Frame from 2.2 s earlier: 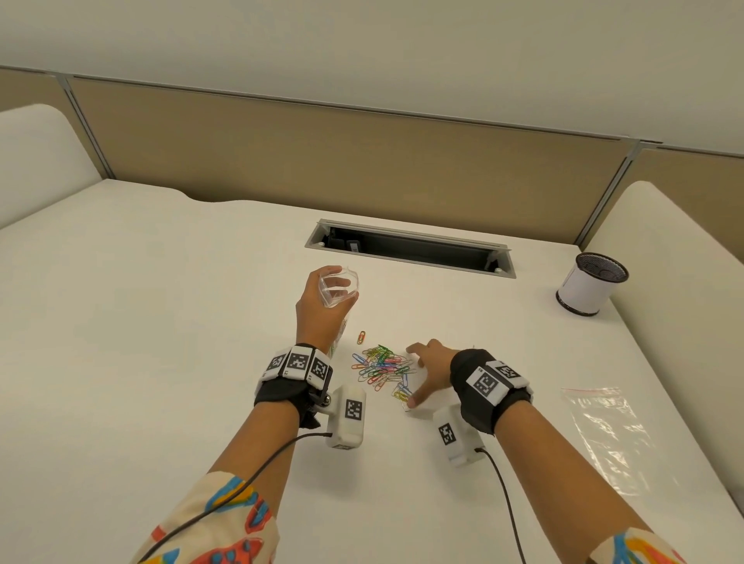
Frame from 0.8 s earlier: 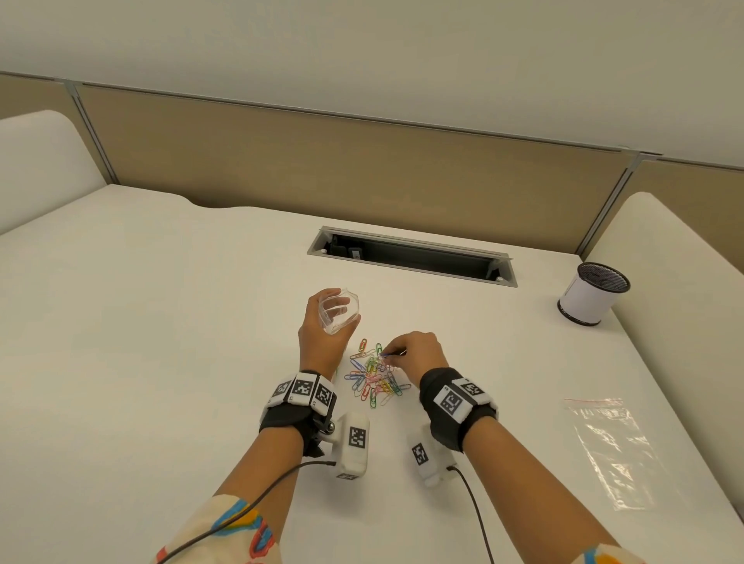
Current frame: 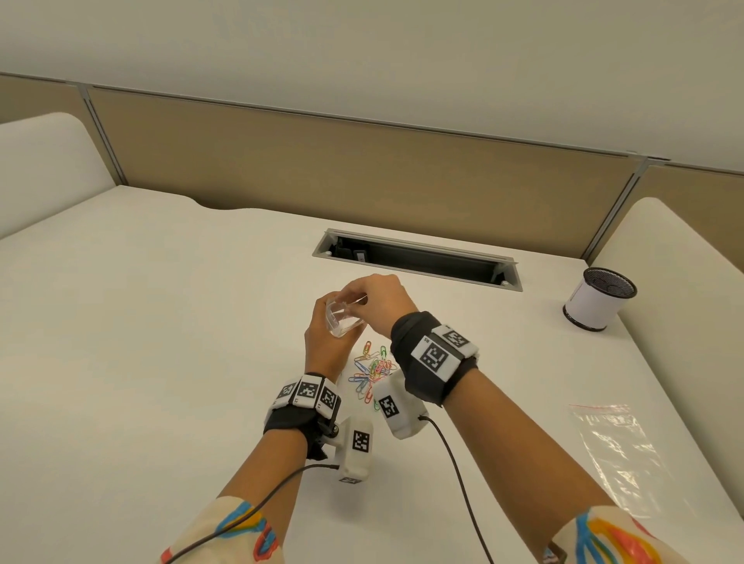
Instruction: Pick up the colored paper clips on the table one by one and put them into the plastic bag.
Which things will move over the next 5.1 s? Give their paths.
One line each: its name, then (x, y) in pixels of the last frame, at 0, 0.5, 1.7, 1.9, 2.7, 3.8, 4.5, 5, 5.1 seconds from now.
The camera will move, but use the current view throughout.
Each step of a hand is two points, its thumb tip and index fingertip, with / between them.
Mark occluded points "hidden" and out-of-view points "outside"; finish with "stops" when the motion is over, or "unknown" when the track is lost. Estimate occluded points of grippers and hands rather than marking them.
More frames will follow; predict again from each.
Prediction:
bunch of colored paper clips: (374, 372) (374, 372) (374, 372) (374, 372) (374, 372) (359, 374) stops
right hand: (346, 302)/(340, 297) (402, 383)/(412, 354) (386, 364)/(380, 361) (390, 333)/(390, 326) (364, 286)/(356, 285) (368, 385)/(363, 367) (384, 347)/(383, 343) (347, 298)/(345, 298) (348, 294)/(345, 293)

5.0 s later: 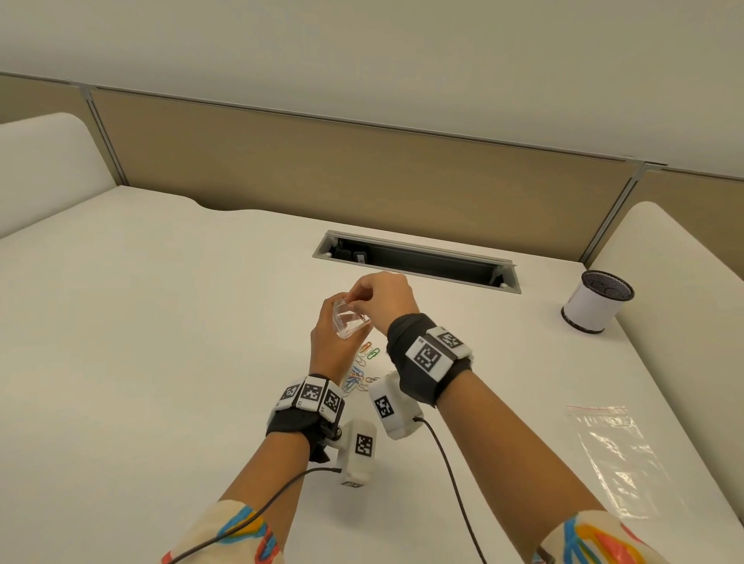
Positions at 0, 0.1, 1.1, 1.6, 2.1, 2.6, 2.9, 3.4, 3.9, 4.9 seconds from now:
small clear zip bag: (349, 330) (348, 330) (321, 321) (325, 321) (339, 324) (349, 328) (367, 335) (383, 339) (426, 341) (461, 365)
bunch of colored paper clips: (362, 373) (362, 373) (360, 378) (359, 386) (379, 391) (390, 391) stops
left hand: (372, 320)/(347, 295) (371, 320)/(348, 296) (338, 309)/(319, 287) (344, 306)/(325, 284) (357, 310)/(339, 286) (369, 318)/(350, 292) (389, 324)/(369, 298) (407, 326)/(387, 300) (448, 328)/(428, 302) (398, 407)/(369, 374)
right hand: (348, 299)/(346, 298) (349, 294)/(346, 294) (378, 367)/(356, 363) (358, 396)/(350, 388) (385, 401)/(369, 386) (398, 336)/(393, 330) (376, 308)/(369, 305) (397, 289)/(397, 284) (403, 362)/(416, 319) (448, 348)/(466, 328)

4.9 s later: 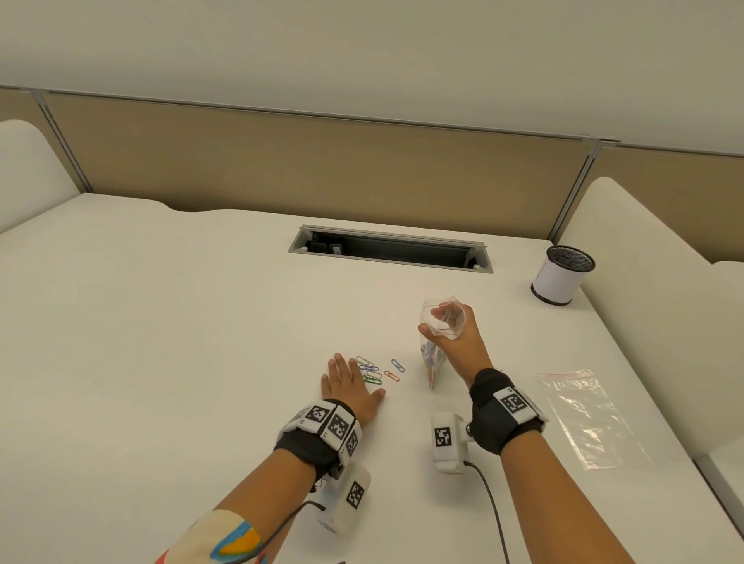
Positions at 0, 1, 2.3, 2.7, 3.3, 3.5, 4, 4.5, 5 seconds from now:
left hand: (379, 389)/(349, 360) (382, 370)/(387, 368) (441, 315)/(440, 310) (433, 305)/(433, 299) (367, 399)/(360, 381) (372, 376)/(368, 367) (398, 391)/(409, 371) (384, 373)/(390, 373) (373, 373)/(377, 366)
right hand: (422, 328)/(439, 307) (420, 331)/(436, 313) (408, 332)/(424, 311) (410, 332)/(427, 313) (413, 338)/(430, 318) stops

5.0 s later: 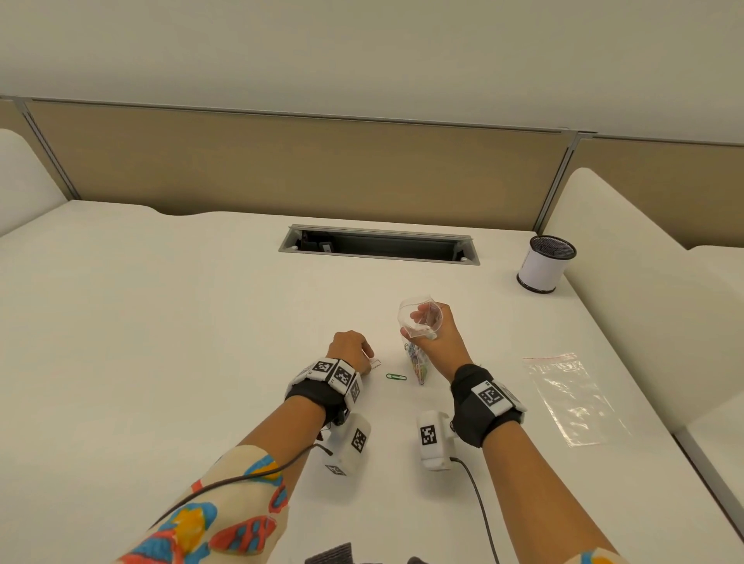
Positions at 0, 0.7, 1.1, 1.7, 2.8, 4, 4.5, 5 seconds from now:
small clear zip bag: (417, 338) (417, 339) (418, 341) (402, 327) (326, 312) (328, 321) (334, 323) (336, 323)
bunch of colored paper clips: (372, 364) (369, 362) hidden hidden (369, 369) (366, 379) stops
left hand: (365, 365)/(368, 358) (367, 358)/(366, 356) (412, 302)/(411, 299) (409, 342)/(391, 296) (340, 297)/(328, 283) (343, 304)/(333, 289) (350, 308)/(340, 292) (353, 306)/(344, 291)
right hand: (402, 330)/(417, 310) (403, 331)/(418, 312) (397, 329)/(411, 313) (382, 316)/(396, 302) (370, 377)/(369, 362) (371, 376)/(371, 374) (380, 386)/(377, 380) (374, 387)/(371, 376)

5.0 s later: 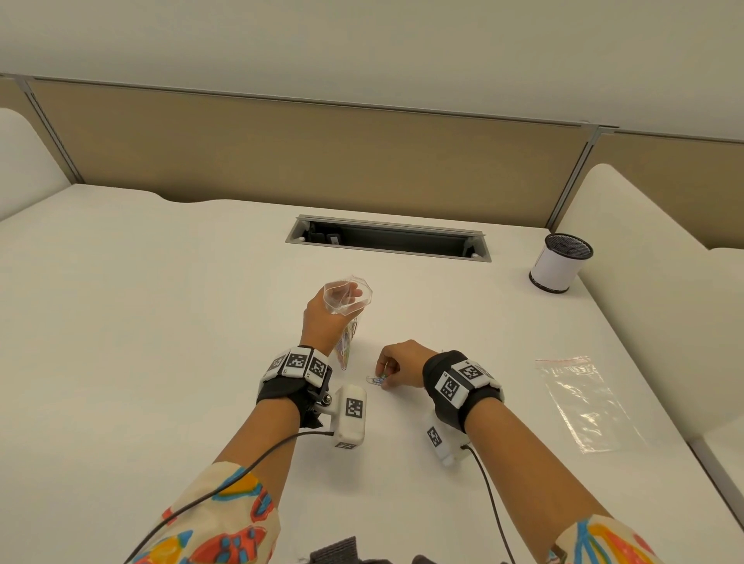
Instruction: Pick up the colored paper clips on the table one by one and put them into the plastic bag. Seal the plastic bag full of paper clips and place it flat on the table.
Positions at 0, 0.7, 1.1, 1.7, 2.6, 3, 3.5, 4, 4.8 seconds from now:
small clear zip bag: (346, 320) (350, 323) (349, 323) (353, 323) (360, 329) (360, 322) (374, 326) (375, 315) (384, 318)
bunch of colored paper clips: (378, 379) (375, 381) (394, 377) (395, 377) (363, 310) (367, 328) (373, 348) (369, 333) (381, 331)
left hand: (364, 302)/(355, 287) (367, 307)/(357, 290) (366, 308)/(356, 291) (369, 310)/(359, 292) (385, 314)/(369, 299) (388, 322)/(388, 299) (365, 309)/(358, 294) (360, 293)/(357, 291) (379, 300)/(377, 296)
right hand: (383, 385)/(380, 374) (381, 385)/(378, 377) (398, 381)/(397, 373) (402, 385)/(400, 372) (363, 312)/(358, 302) (354, 314)/(358, 310) (398, 294)/(396, 294) (407, 293)/(411, 291) (384, 298)/(385, 288)

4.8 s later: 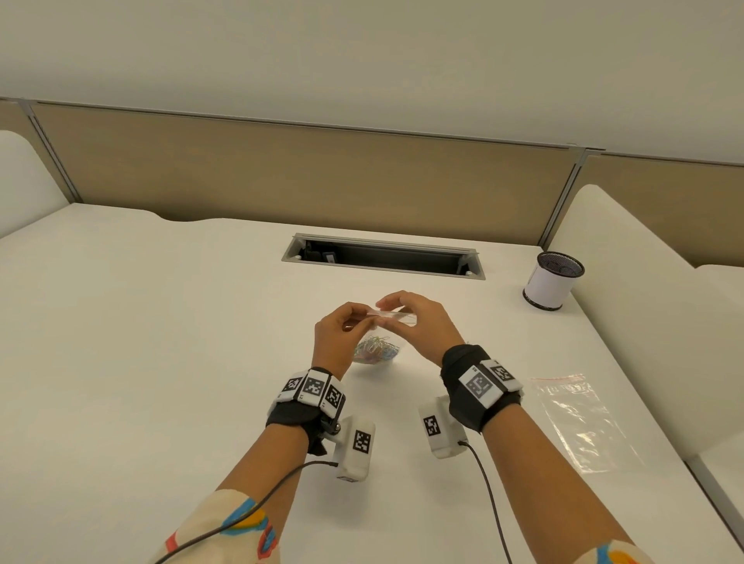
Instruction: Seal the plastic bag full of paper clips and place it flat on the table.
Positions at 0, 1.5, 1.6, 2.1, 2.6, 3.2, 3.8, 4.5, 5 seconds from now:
small clear zip bag: (379, 337) (396, 328) (397, 327) (386, 336) (385, 338) (386, 329) (377, 314) (385, 312) (390, 320)
bunch of colored paper clips: (375, 350) (391, 348) (393, 344) (382, 353) (381, 356) (384, 344) (369, 332) (381, 330) (395, 338)
left hand: (374, 319)/(371, 315) (374, 337)/(374, 334) (382, 331)/(382, 323) (377, 304)/(379, 301) (376, 301)/(377, 299) (378, 297)/(377, 293) (359, 283)/(358, 280) (358, 285)/(358, 284) (375, 292)/(373, 289)
right hand: (379, 317)/(380, 307) (404, 285)/(401, 288) (396, 288)/(395, 290) (388, 293)/(390, 293) (387, 299)/(390, 296) (393, 296)/(394, 298) (412, 297)/(411, 297) (421, 284)/(415, 281) (412, 286)/(408, 284)

